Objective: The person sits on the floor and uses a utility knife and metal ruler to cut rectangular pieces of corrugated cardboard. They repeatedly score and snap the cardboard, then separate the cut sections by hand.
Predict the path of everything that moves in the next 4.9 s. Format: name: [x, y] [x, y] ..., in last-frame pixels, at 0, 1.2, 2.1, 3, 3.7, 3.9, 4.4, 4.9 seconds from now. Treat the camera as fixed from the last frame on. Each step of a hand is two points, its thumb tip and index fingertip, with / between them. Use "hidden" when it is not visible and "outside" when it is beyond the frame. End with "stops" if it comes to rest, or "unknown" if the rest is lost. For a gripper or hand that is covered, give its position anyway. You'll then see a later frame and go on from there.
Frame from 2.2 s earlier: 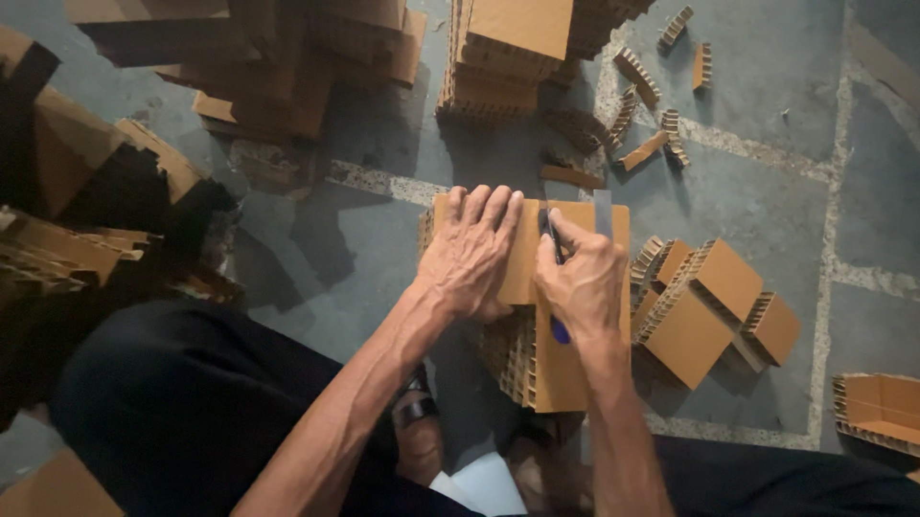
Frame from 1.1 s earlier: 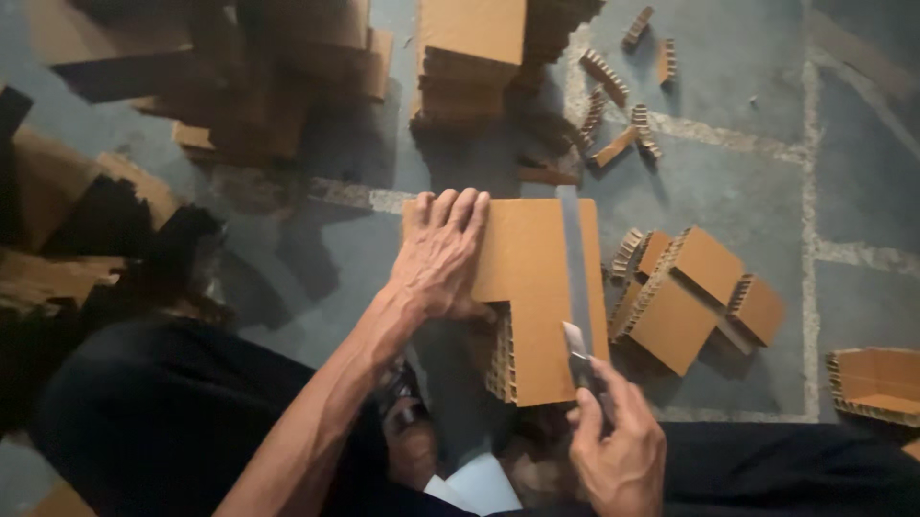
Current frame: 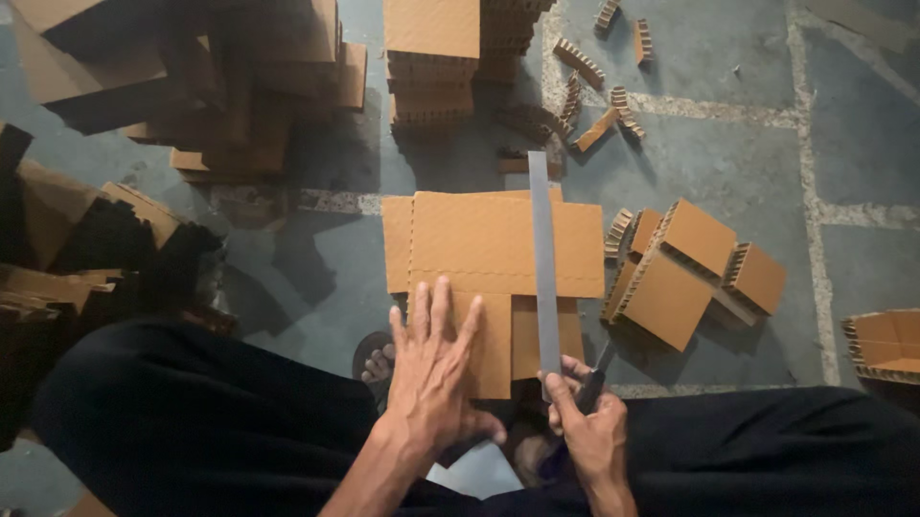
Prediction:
black and blue utility knife: [591, 391] [529, 270] [564, 354] [551, 349] stops
metal ruler: [545, 276] [542, 290] [539, 272] [520, 284] stops
left hand: [495, 441]/[475, 296] [502, 428]/[485, 299] [510, 395]/[477, 288] [514, 306]/[488, 199] [515, 308]/[473, 196] [515, 309]/[473, 197] [514, 308]/[474, 196] [513, 307]/[493, 197]
right hand: [552, 379]/[558, 363] [515, 233]/[515, 223] [559, 350]/[569, 330] [526, 329]/[537, 315] stops

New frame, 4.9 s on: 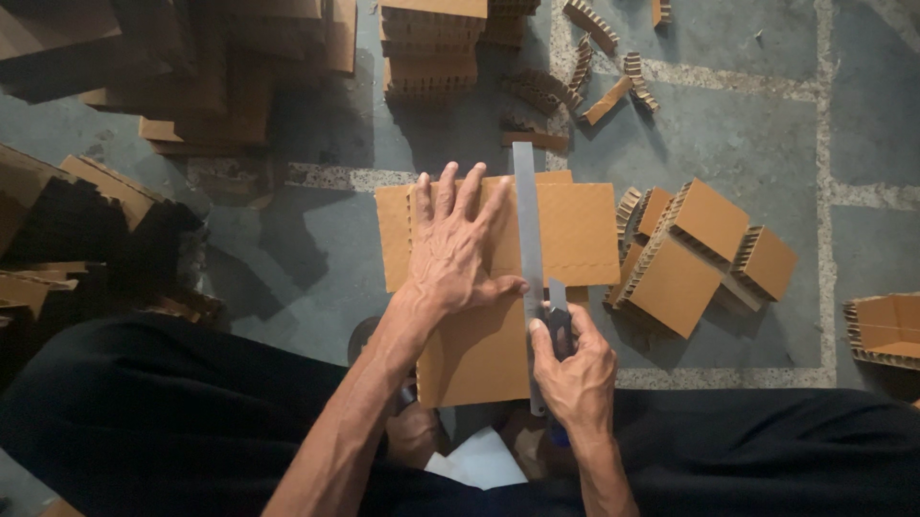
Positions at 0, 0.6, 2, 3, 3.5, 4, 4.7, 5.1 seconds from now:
black and blue utility knife: [561, 345] [558, 344] [554, 261] [571, 333] [593, 363] [575, 303] [559, 252] [574, 274]
metal ruler: [530, 277] [530, 276] [527, 280] [525, 280] [556, 270] [590, 248] [591, 245] [593, 253]
left hand: [522, 299]/[504, 179] [518, 299]/[517, 192] [534, 249]/[520, 188] [518, 288]/[516, 192] [513, 302]/[516, 227] [506, 424]/[500, 292] [523, 427]/[501, 290] [525, 422]/[501, 289]
right hand: [536, 326]/[546, 309] [535, 322]/[548, 307] [544, 235]/[557, 202] [564, 331]/[565, 302] [564, 333]/[590, 325] [565, 276]/[583, 244] [539, 208]/[546, 184] [560, 239]/[551, 220]

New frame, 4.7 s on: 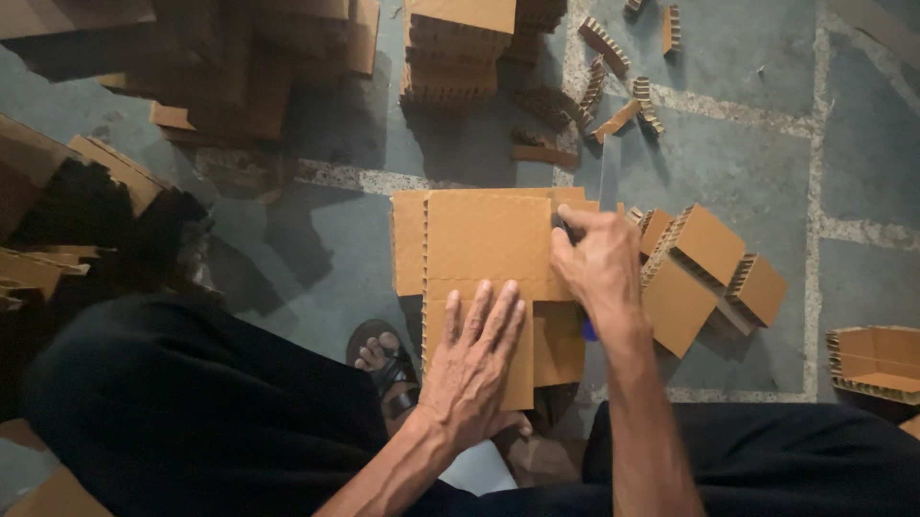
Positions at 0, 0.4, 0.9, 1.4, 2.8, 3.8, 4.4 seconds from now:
L-shaped honeycomb cardboard piece: [506, 273] [508, 275] [508, 275] [507, 275] [505, 277] [548, 266] [524, 419]
black and blue utility knife: [574, 270] [586, 294] [598, 345] [556, 279] [618, 378] hidden [610, 353]
metal ruler: [605, 266] [606, 275] [604, 276] [606, 264] [598, 276] hidden [607, 298]
left hand: [528, 438]/[516, 303] [530, 434]/[516, 302] [532, 431]/[516, 300] [523, 417]/[520, 297] [453, 363]/[411, 333] [491, 389]/[391, 323] [487, 406]/[475, 347]
right hand: [559, 227]/[565, 203] [576, 258]/[566, 238] [567, 300]/[566, 268] [548, 245]/[557, 215] [576, 351]/[604, 328] [633, 394]/[630, 347] [687, 381]/[684, 332]

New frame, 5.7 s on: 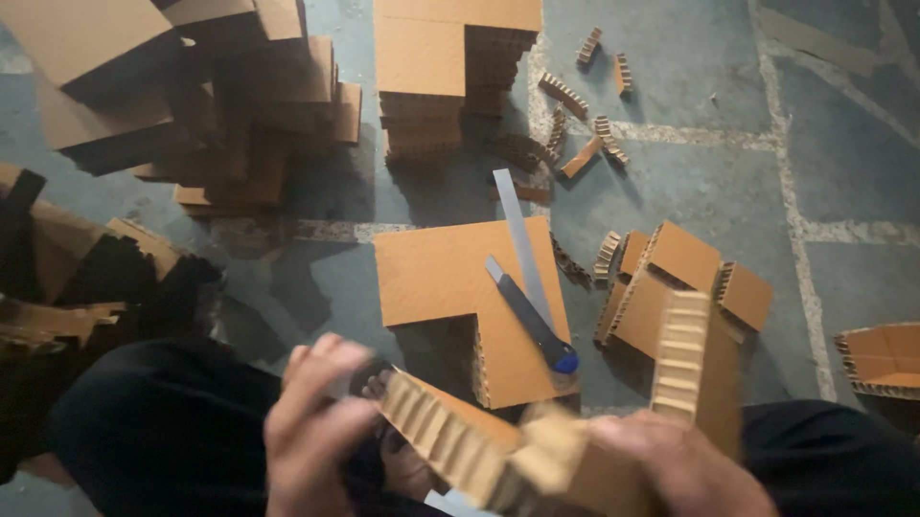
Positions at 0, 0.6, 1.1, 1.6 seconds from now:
L-shaped honeycomb cardboard piece: [589, 445] [632, 409] [613, 389] [623, 403]
left hand: [442, 434]/[420, 386] [536, 504]/[524, 496] [546, 474]/[572, 441] [514, 471]/[537, 443]
right hand: [624, 478]/[627, 423] [565, 476]/[546, 440] [601, 468]/[601, 395] [621, 438]/[610, 425]

